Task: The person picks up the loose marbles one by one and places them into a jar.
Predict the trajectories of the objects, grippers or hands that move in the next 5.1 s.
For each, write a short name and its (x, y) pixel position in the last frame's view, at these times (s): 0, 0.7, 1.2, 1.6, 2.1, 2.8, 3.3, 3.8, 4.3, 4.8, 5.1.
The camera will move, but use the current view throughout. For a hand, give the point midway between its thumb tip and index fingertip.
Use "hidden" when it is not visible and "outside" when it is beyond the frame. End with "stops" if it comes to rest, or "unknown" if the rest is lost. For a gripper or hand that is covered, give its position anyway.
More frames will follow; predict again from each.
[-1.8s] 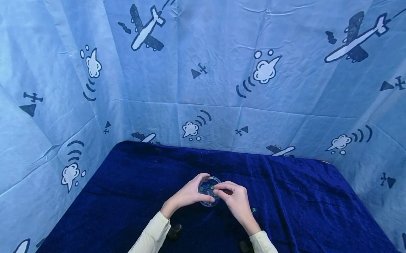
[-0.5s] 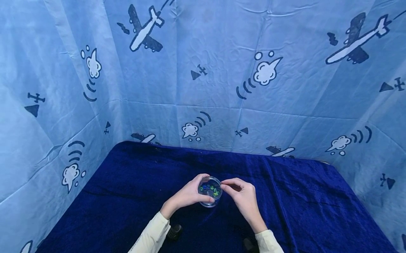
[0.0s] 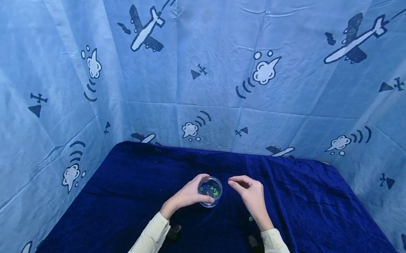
dark green glass marble: (254, 210) (254, 210) (254, 210) (254, 210) (254, 210) (254, 210) (255, 211) (254, 206) (250, 190) (236, 182) (226, 183)
right hand: (237, 179) (243, 177) (248, 177) (253, 178) (258, 187) (262, 206) (263, 211) (261, 205) (258, 188) (244, 180) (235, 182)

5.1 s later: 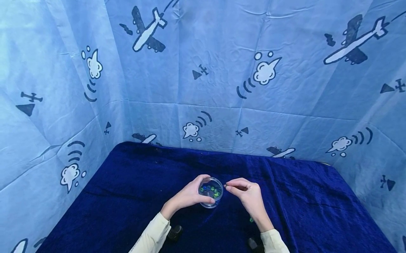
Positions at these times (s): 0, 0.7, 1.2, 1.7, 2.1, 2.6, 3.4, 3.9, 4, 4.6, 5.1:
dark green glass marble: (225, 186) (216, 190) (215, 189) (214, 189) (213, 189) hidden hidden hidden hidden hidden hidden
right hand: (234, 184) (224, 189) (223, 190) (222, 190) (222, 190) (222, 189) (222, 189) (222, 189) (222, 189) (226, 186) (237, 184)

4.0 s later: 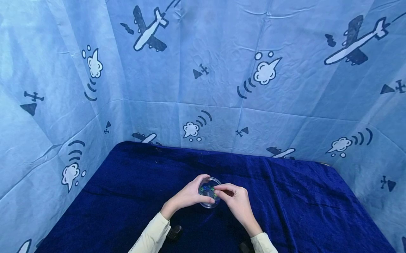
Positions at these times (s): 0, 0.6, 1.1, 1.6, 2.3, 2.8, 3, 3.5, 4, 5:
blue glass marble: hidden hidden (252, 215) (252, 215) (252, 215) (251, 213) (250, 203) (250, 194) (244, 190) (227, 189)
right hand: (222, 189) (227, 186) (237, 183) (256, 201) (260, 214) (259, 211) (258, 202) (258, 192) (252, 189) (234, 187)

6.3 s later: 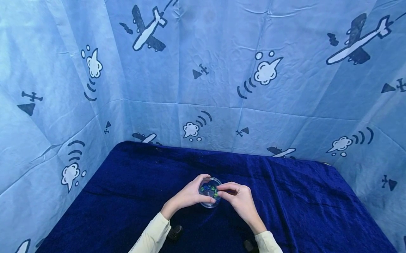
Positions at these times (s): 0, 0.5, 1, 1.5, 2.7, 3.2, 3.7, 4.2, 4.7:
right hand: (225, 189) (224, 190) (224, 190) (224, 190) (229, 188) (236, 186) (244, 187) (252, 200) (256, 216)

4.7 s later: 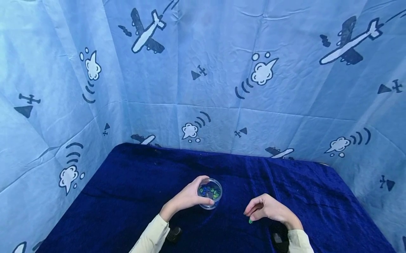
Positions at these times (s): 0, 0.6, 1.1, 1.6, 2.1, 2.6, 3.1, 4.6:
light green glass marble: (251, 221) (250, 222) (246, 208) (238, 198) (227, 191) (222, 190) (219, 190) (217, 191)
right hand: (256, 215) (257, 221) (254, 207) (246, 197) (234, 191) (230, 189) (227, 190) (223, 191)

